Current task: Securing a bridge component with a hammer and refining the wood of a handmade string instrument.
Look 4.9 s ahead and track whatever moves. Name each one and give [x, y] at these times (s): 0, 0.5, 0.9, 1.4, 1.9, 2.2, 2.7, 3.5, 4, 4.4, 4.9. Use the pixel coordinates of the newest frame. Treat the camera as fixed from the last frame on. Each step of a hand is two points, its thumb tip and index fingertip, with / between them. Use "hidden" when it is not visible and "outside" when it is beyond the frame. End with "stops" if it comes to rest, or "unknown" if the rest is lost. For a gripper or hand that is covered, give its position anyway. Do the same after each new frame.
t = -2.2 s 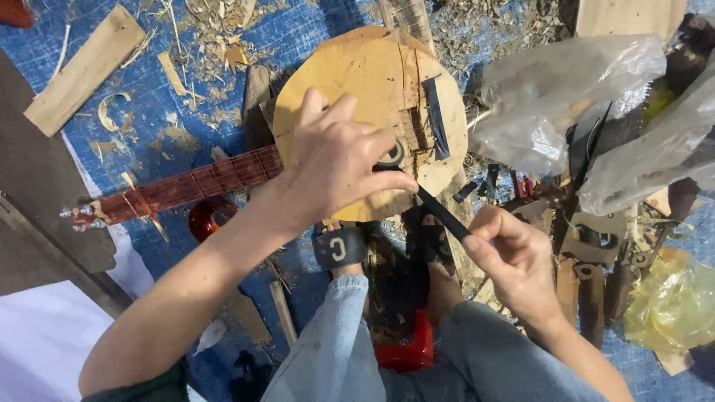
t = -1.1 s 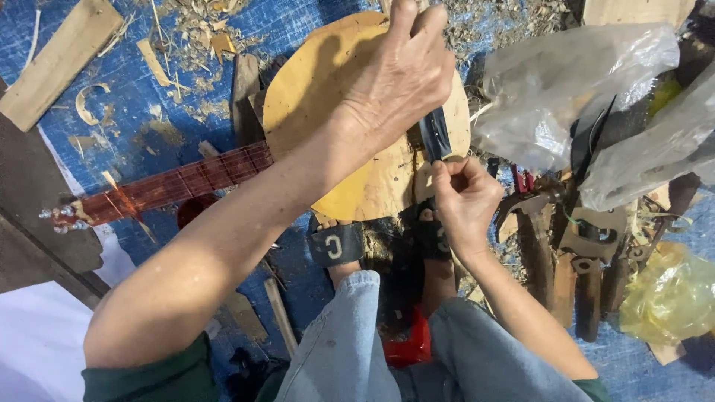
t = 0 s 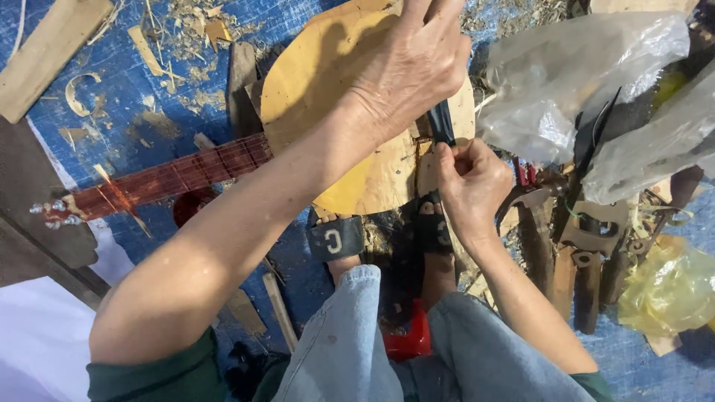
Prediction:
left hand: [415, 33]/[427, 39] [417, 35]/[432, 42] [419, 32]/[431, 43] [418, 30]/[429, 41] [416, 29]/[425, 40] [419, 29]/[426, 40] [417, 26]/[424, 38] [406, 30]/[410, 44] [399, 31]/[403, 45] [402, 31]/[404, 45] [410, 28]/[410, 31]
right hand: [446, 147]/[449, 160] [444, 148]/[446, 161] [450, 146]/[443, 161] [448, 141]/[462, 154] [445, 142]/[439, 131] [443, 141]/[444, 136] [433, 158]/[434, 136] [423, 87]/[456, 56] [430, 124]/[470, 54] [477, 166]/[518, 117] [521, 229]/[538, 218]

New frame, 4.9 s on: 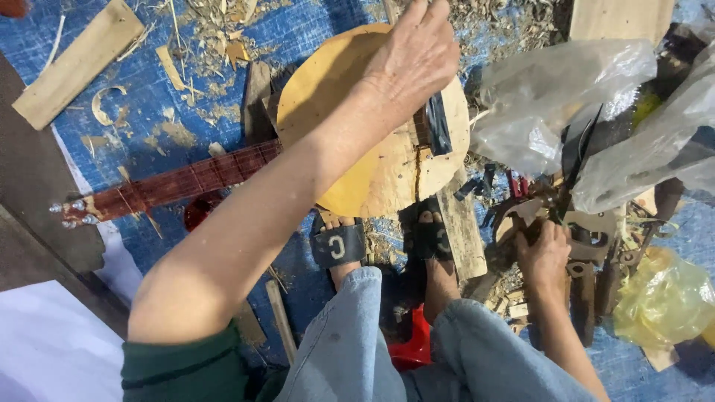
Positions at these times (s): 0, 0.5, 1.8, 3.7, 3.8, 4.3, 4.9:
red-handled thread snips: [516, 184] [516, 184] [537, 170] [513, 92] [486, 96] [479, 112] [477, 75]
left hand: [417, 46]/[417, 48] [409, 48]/[412, 56] [414, 50]/[407, 56] [454, 65]/outside [449, 67]/outside [443, 55]/outside [427, 26]/outside
right hand: [520, 237]/[536, 226] [539, 203]/[532, 204] [535, 178]/[545, 159] [485, 96]/[488, 96] [453, 107]/[474, 117] [437, 140]/[482, 88] [486, 94]/[478, 80]

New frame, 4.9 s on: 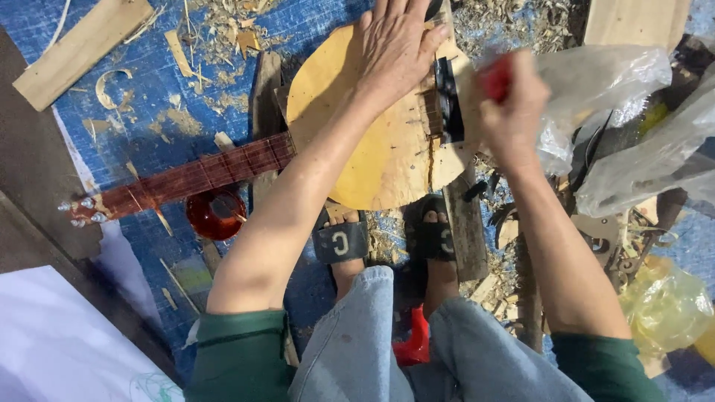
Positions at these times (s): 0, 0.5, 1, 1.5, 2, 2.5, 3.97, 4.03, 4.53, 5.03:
roll of black tape: [433, 7] [433, 6] [432, 6] [431, 9] [429, 11] [430, 11] [85, 288] [58, 322] outside outside
red-handled thread snips: [495, 77] [495, 105] [504, 113] [504, 121] [514, 114] [500, 116] [546, 178] [537, 194] hidden hidden
left hand: [443, 25]/outside [455, 59]/outside [456, 58]/outside [457, 56]/outside [457, 57]/outside [438, 24]/outside [107, 298]/[92, 289] [68, 341]/[56, 335] outside outside
right hand: [499, 96]/[493, 82] [444, 115]/[488, 117] [458, 129]/[488, 108] [453, 138]/[490, 123] [475, 138]/[495, 133] [463, 138]/[481, 125] [509, 181]/[523, 190] [513, 196]/[520, 205] [587, 207]/[594, 207] unknown

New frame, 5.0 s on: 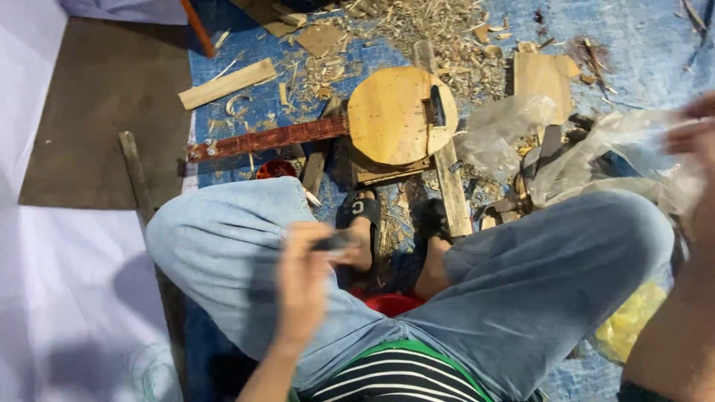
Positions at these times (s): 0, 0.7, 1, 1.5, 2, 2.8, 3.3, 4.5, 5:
round-bodied wooden string instrument: [387, 118] [387, 118] [387, 118] [387, 118] [386, 131] [390, 133] [368, 106] [349, 120] [348, 117]
roll of black tape: [333, 242] [479, 125] [502, 148] [475, 181] [466, 171] [466, 171] hidden hidden hidden
left hand: [319, 249]/[328, 236] [434, 190]/[410, 167] outside [264, 149]/[267, 149] [251, 140]/[274, 160] [242, 122]/[261, 116] [149, 38]/outside [52, 54]/[92, 9] [57, 63]/[87, 18]

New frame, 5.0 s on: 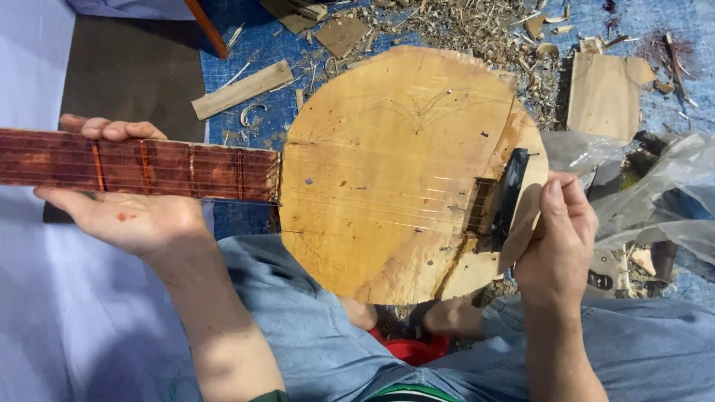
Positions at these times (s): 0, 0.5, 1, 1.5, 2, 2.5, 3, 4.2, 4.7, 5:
left hand: [37, 189]/[68, 123] [31, 193]/[55, 131] [18, 224]/[44, 165] [29, 219]/[65, 153] [54, 208]/[91, 143] [49, 208]/[87, 146] [54, 214]/[95, 144] [49, 208]/[90, 145] [49, 209]/[89, 143] [55, 209]/[93, 144]
right hand: [552, 184]/[534, 191] [508, 202]/[537, 176] [499, 192]/[520, 179] [510, 182]/[508, 180] [480, 194]/[499, 175] [466, 203]/[486, 173] [469, 196]/[486, 172] [470, 210]/[480, 156] [483, 207]/[485, 154] [482, 202]/[485, 158]

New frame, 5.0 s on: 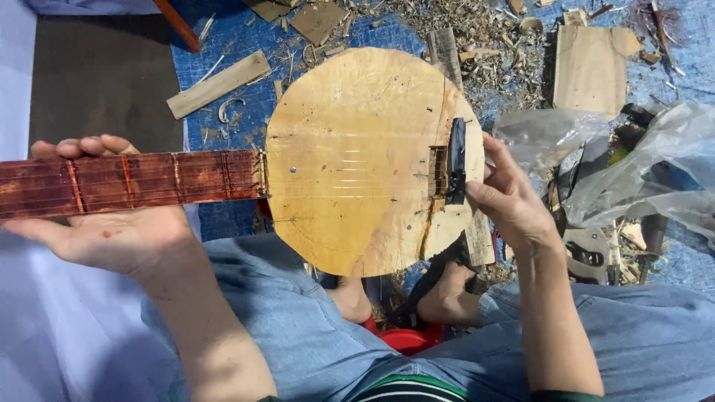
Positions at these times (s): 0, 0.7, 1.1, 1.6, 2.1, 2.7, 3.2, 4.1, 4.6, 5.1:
round-bodied wooden string instrument: [345, 165] [367, 168] [386, 153] [357, 160] [345, 165] [357, 156] [362, 150] [364, 151] stops
left hand: [5, 224]/[45, 151] [30, 183]/[98, 106] [84, 49]/[166, 10] [128, 41]/[194, 14] [97, 44]/[169, 12] [102, 29]/outside [108, 27]/outside [119, 32]/outside [121, 40]/outside [119, 39]/[180, 2]
right hand: [466, 186]/[468, 140] [485, 143]/[462, 134] [518, 157]/[499, 156] [470, 170]/[469, 175] [446, 170]/[447, 171] [467, 163]/[448, 148] [474, 160]/[467, 157] [473, 161]/[470, 159] [474, 161]/[473, 155] [478, 160]/[475, 152]

